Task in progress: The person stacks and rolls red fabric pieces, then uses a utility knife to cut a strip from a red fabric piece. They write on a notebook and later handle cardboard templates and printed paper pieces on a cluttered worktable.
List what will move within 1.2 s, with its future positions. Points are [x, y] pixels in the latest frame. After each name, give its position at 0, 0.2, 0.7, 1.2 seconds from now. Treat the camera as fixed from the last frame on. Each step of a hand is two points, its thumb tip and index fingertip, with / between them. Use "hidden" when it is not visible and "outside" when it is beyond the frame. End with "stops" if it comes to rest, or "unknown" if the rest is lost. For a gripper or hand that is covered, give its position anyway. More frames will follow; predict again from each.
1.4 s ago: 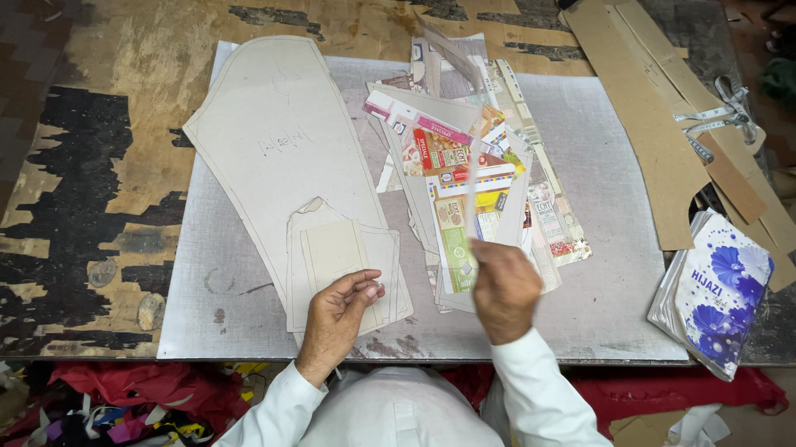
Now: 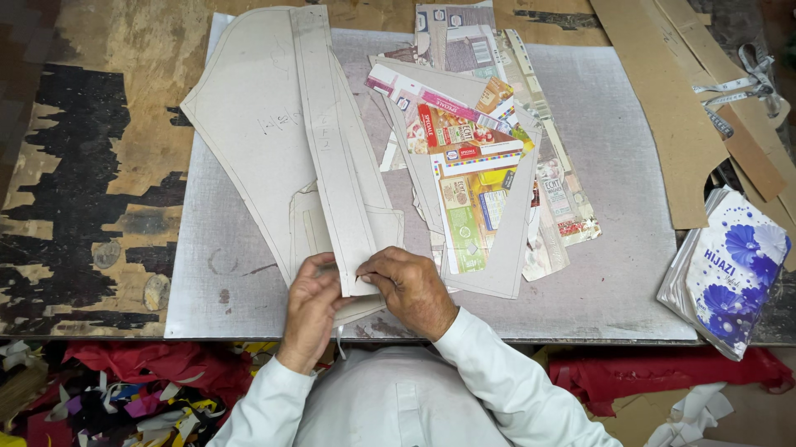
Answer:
left hand: [337, 279]/[337, 257] [324, 273]/[323, 254] [356, 296]/[363, 268] [360, 273]/[367, 272]
right hand: [367, 278]/[362, 271] [360, 282]/[356, 273] [356, 285]/[352, 274] [469, 264]/[535, 216]

